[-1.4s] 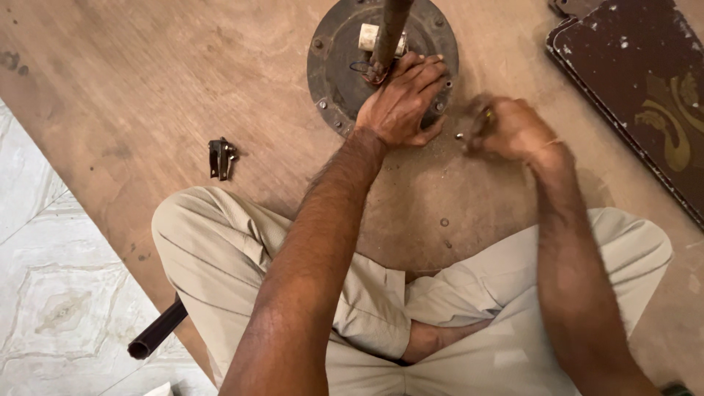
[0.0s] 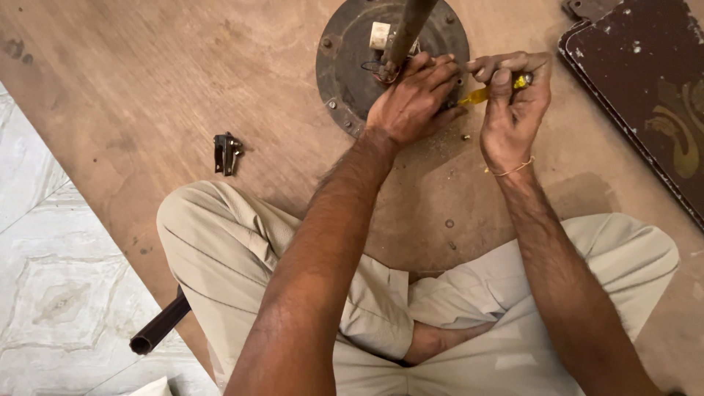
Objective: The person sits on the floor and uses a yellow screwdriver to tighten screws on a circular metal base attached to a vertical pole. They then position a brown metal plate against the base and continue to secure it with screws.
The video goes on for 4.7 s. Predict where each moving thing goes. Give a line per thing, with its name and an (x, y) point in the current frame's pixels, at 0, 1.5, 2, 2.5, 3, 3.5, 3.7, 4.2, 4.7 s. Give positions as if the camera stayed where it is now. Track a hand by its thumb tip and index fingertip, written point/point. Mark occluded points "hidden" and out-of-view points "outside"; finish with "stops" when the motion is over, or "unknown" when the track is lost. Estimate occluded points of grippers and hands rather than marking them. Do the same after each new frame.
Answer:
yellow screwdriver: (489, 92) (467, 93) (464, 92) (470, 90) (460, 93) (467, 90) stops
left hand: (459, 112)/(456, 73) (452, 115)/(458, 77) (448, 121)/(456, 77) stops
right hand: (499, 73)/(502, 74) (467, 100)/(468, 75) (472, 90)/(469, 72) (457, 97)/(470, 72) (468, 91)/(465, 75) (462, 90)/(475, 69) (476, 83)/(477, 71) (463, 92)/(477, 68) (481, 88)/(476, 72)

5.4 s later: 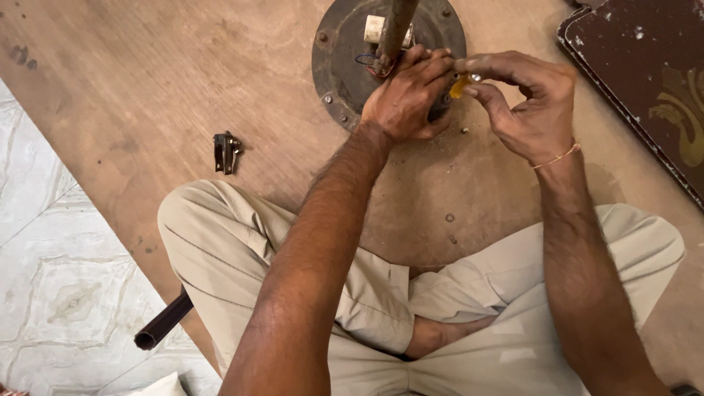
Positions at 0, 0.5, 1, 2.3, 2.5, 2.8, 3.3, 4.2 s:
yellow screwdriver: (461, 86) (462, 82) (458, 84) (459, 82) (481, 81) (478, 82) (475, 82) hidden
right hand: (469, 84)/(467, 68) (451, 89)/(462, 67) (468, 83)/(463, 64) (473, 76)/(462, 65) (492, 61)/(470, 50) (455, 94)/(461, 78) (454, 103)/(448, 89) (457, 108)/(454, 91)

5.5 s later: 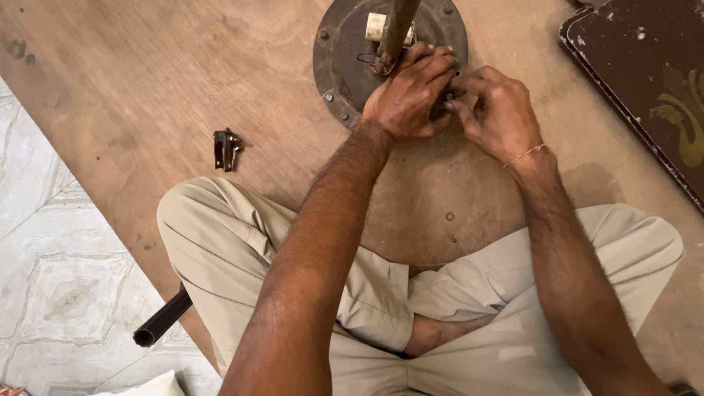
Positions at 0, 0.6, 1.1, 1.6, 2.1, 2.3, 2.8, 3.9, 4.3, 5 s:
left hand: (444, 115)/(450, 68) (448, 115)/(453, 68) (447, 114)/(451, 69) (446, 115)/(453, 70) (447, 115)/(454, 69) (445, 121)/(452, 70) (447, 116)/(452, 68) (442, 117)/(451, 69) (450, 111)/(451, 67) (444, 97)/(452, 79)
right hand: (456, 104)/(454, 87) (457, 105)/(452, 89) (469, 103)/(451, 92) (453, 102)/(452, 91) (466, 107)/(451, 95) (460, 109)/(457, 86) (461, 107)/(447, 93) (449, 104)/(453, 88) (465, 92)/(453, 84) (465, 90)/(461, 82)

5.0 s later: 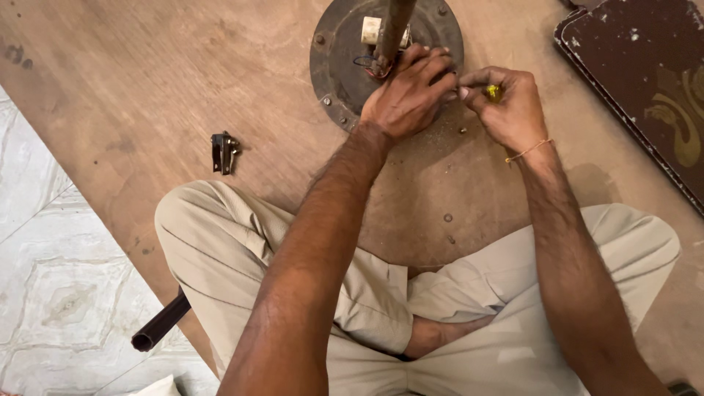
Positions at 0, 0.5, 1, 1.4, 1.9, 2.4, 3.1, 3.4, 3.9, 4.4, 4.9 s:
yellow screwdriver: (493, 92) (488, 114) (498, 105) (506, 104) (510, 106) (564, 82) hidden hidden hidden outside outside
brown metal fan blade: (655, 86) (655, 86) (655, 86) (655, 86) (655, 86) (655, 86) (655, 86) (675, 123) (681, 129) (689, 103) (645, 96)
small metal screw: (462, 130) (469, 132) (478, 112) (485, 101) (485, 103) (446, 106) hidden hidden hidden hidden hidden
left hand: (443, 98)/(450, 80) (448, 95)/(453, 76) (446, 104)/(440, 97) (461, 86)/(451, 86) (434, 83)/(442, 81) (414, 76)/(443, 82) (408, 98)/(430, 83) (409, 106)/(432, 79) (461, 92)/(474, 83) (545, 60)/(528, 77) (476, 81)/(480, 104)
right hand: (463, 92)/(460, 83) (474, 142)/(475, 125) (474, 117)/(472, 105) (473, 105)/(476, 94) (475, 107)/(482, 90) (535, 61)/(538, 56) (611, 64)/(614, 53) (630, 74)/(665, 47) (629, 78)/(700, 19) outside (606, 43)/outside

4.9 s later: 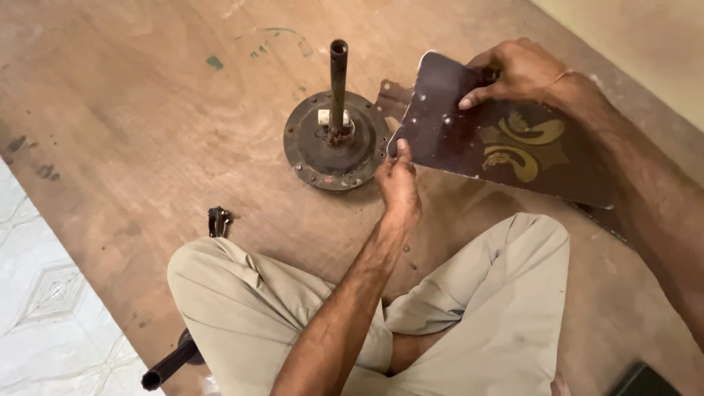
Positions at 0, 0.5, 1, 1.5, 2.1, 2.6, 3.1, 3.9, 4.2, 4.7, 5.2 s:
yellow screwdriver: (538, 101) (534, 138) (530, 179) hidden hidden hidden hidden hidden hidden (419, 142) (439, 134)
brown metal fan blade: (523, 141) (523, 129) (526, 144) (498, 169) (508, 171) (512, 166) (510, 160) (508, 158) stops
left hand: (402, 142)/(409, 157) (366, 123)/(407, 135) (397, 132)/(405, 140) (398, 140)/(401, 153) (377, 154)/(358, 152) (360, 117)/(341, 108) (356, 115)/(339, 110) (357, 157)/(351, 152) (374, 159)/(379, 147) (384, 136)/(391, 131) (387, 142)/(378, 145)
right hand: (465, 107)/(467, 79) (495, 127)/(486, 107) (462, 180)/(435, 158) (443, 202)/(452, 123) (452, 141)/(459, 126) (458, 133)/(465, 127) (389, 171)/(403, 135) (402, 161)/(401, 136) (404, 162)/(400, 131) (395, 148)/(391, 134) (415, 127)/(414, 123)

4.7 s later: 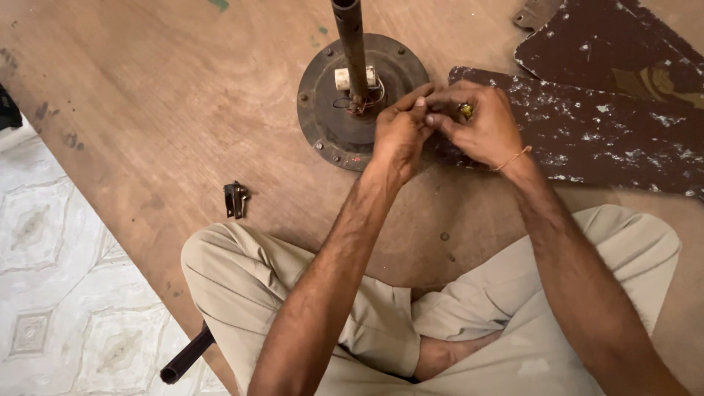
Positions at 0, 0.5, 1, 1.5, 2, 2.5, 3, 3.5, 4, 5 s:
yellow screwdriver: (465, 110) (496, 96) (472, 102) hidden hidden hidden hidden hidden hidden hidden
left hand: (421, 97)/(433, 87) (422, 110)/(411, 112) (431, 128)/(423, 90) (436, 136)/(417, 98) (433, 140)/(426, 97) (431, 138)/(426, 95) (433, 133)/(421, 102) (432, 136)/(419, 106) (430, 133)/(422, 104) (424, 119)/(417, 110)
right hand: (431, 119)/(427, 100) (462, 86)/(462, 80) (449, 98)/(449, 87) (474, 84)/(473, 80) (471, 92)/(470, 86) (469, 79)/(474, 73) (468, 91)/(469, 86) (469, 89)/(473, 86) (444, 99)/(445, 94) (439, 104)/(431, 92)

